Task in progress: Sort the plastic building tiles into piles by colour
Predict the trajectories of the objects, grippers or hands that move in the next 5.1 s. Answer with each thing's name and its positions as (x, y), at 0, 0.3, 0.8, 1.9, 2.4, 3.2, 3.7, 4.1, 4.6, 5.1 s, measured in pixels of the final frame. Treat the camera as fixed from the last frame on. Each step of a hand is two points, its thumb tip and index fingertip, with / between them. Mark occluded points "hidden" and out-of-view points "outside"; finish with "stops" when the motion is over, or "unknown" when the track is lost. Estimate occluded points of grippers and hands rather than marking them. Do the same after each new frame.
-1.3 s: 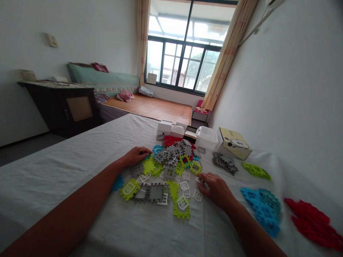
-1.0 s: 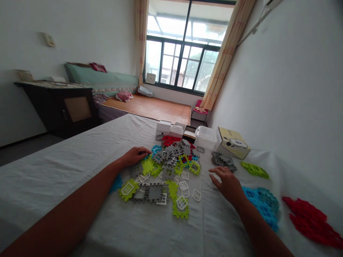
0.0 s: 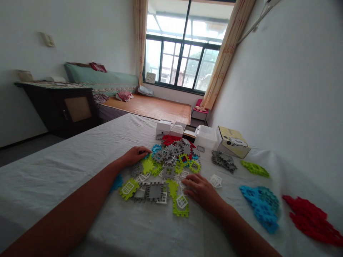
white window tile: (186, 191) (186, 191) (186, 191) (186, 191) (186, 191) (186, 191) (189, 189) (207, 178) (218, 180) (218, 180)
white window tile: (182, 202) (182, 202) (182, 202) (182, 202) (182, 202) (182, 202) (182, 202) (182, 202) (186, 193) (194, 184)
lime green frame tile: (181, 208) (181, 208) (181, 208) (181, 208) (181, 208) (181, 208) (181, 208) (181, 208) (181, 195) (188, 187)
left hand: (148, 154)/(152, 154) (149, 154)/(152, 154) (148, 154)/(152, 154) (148, 154)/(152, 154) (148, 154)/(152, 154) (148, 154)/(152, 153) (148, 154)/(152, 154) (148, 155)/(152, 154) (148, 154)/(152, 153) (142, 126)/(144, 127)
right hand: (187, 190)/(183, 183) (201, 177)/(196, 173) (192, 185)/(187, 177) (194, 184)/(189, 181) (199, 186)/(190, 179) (209, 176)/(204, 172) (191, 190)/(184, 187) (209, 176)/(205, 170) (186, 201)/(182, 191) (196, 187)/(191, 184)

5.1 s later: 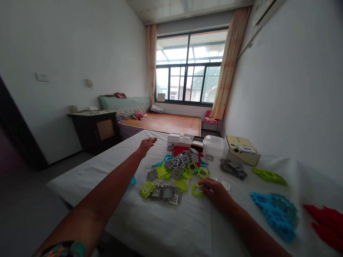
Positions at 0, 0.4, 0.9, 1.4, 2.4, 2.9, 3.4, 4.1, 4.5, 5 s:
white window tile: (203, 187) (204, 188) (203, 189) (221, 175) hidden hidden hidden hidden hidden hidden
lime green frame tile: (198, 191) (200, 191) (200, 191) (200, 191) (200, 191) (206, 176) (287, 172) hidden hidden hidden
solid blue tile: (133, 181) (133, 181) (144, 183) (157, 161) (157, 165) stops
lime green tile: (147, 189) (147, 189) hidden hidden (160, 168) stops
solid grey tile: (168, 193) (168, 193) (168, 193) (176, 170) hidden hidden hidden hidden hidden hidden
white window tile: (174, 199) (174, 199) (176, 199) (177, 189) stops
left hand: (156, 138)/(158, 139) (155, 145)/(157, 143) (163, 209)/(164, 177) (172, 170)/(171, 159) (157, 155)/(159, 155) stops
right hand: (203, 188)/(199, 186) (204, 190)/(199, 188) (204, 190)/(199, 187) (219, 175)/(217, 172) (210, 187)/(208, 181) (211, 183)/(209, 180) (283, 173)/(287, 175) (206, 178)/(204, 169) (202, 180)/(201, 176) (204, 177)/(202, 180)

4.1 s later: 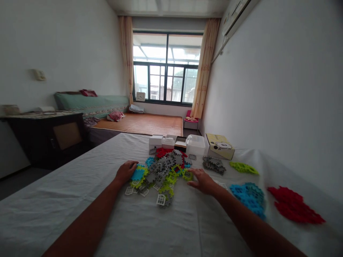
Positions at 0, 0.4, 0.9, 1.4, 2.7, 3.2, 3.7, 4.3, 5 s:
lime green frame tile: (188, 175) (184, 179) (185, 183) (204, 166) hidden hidden hidden hidden hidden
lime green frame tile: (177, 169) (177, 169) (177, 169) (177, 169) (176, 175) (222, 164) (248, 172) hidden hidden
lime green tile: hidden hidden hidden hidden hidden (171, 179) (171, 179) (171, 179) (178, 179)
right hand: (191, 181)/(189, 172) (188, 185)/(186, 180) (189, 181)/(188, 184) (206, 171)/(206, 166) (181, 182)/(179, 176) (225, 167)/(227, 168) (247, 175)/(253, 177) (177, 192)/(173, 186) (181, 185)/(180, 179)

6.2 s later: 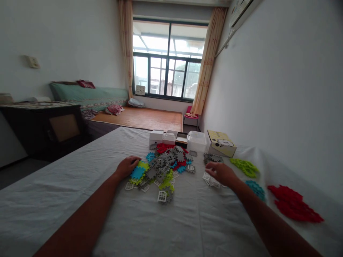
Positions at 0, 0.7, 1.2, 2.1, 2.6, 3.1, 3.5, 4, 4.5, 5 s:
lime green tile: (169, 176) (176, 182) (181, 177) (250, 170) hidden hidden hidden hidden hidden hidden
solid lime green tile: (166, 184) (166, 184) (166, 184) (166, 184) (166, 184) (171, 181) (183, 172) (232, 157) (245, 164) hidden
right hand: (208, 171)/(208, 171) (179, 188)/(180, 182) (184, 181)/(179, 172) (250, 170)/(252, 172) (198, 178)/(194, 174) (182, 185)/(180, 183) (192, 171)/(190, 172) (230, 163)/(231, 163) (244, 165)/(243, 165) (222, 182)/(211, 177)

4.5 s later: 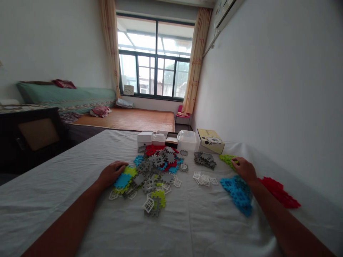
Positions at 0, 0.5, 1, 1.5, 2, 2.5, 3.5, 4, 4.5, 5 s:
white window tile: (184, 166) (184, 166) (182, 168) (183, 171) (189, 174) (195, 177) hidden hidden hidden hidden
grey frame tile: (184, 168) (184, 168) (184, 170) (184, 172) (186, 169) (208, 157) hidden hidden hidden hidden
white window tile: (177, 182) (177, 182) (177, 182) (177, 182) (177, 182) (177, 182) (177, 182) (179, 186) (191, 181) hidden
right hand: (231, 161)/(231, 161) (211, 180)/(201, 176) (183, 173)/(179, 168) (184, 175)/(183, 168) (189, 174)/(186, 163) (205, 159)/(208, 155) (186, 176)/(183, 173) (175, 189)/(172, 183) (188, 176)/(189, 179) (174, 190)/(169, 184)

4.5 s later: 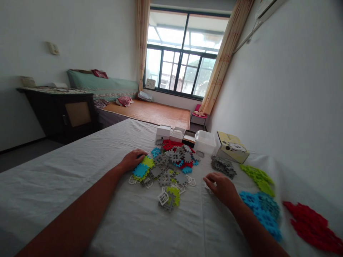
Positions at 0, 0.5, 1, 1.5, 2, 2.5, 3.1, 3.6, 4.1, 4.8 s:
white window tile: (191, 181) (189, 184) (194, 188) (194, 187) hidden hidden hidden hidden hidden hidden
solid grey tile: (182, 179) (182, 179) (182, 179) (182, 179) (182, 179) (182, 179) (182, 179) (188, 187) (202, 176) hidden
right hand: (206, 179)/(206, 182) (189, 190)/(185, 182) (199, 180)/(194, 172) (195, 190)/(193, 183) (194, 188)/(192, 184) (197, 187)/(189, 184) (188, 190)/(183, 176) (185, 196)/(181, 184) (197, 183)/(196, 174) (208, 160)/(202, 157)

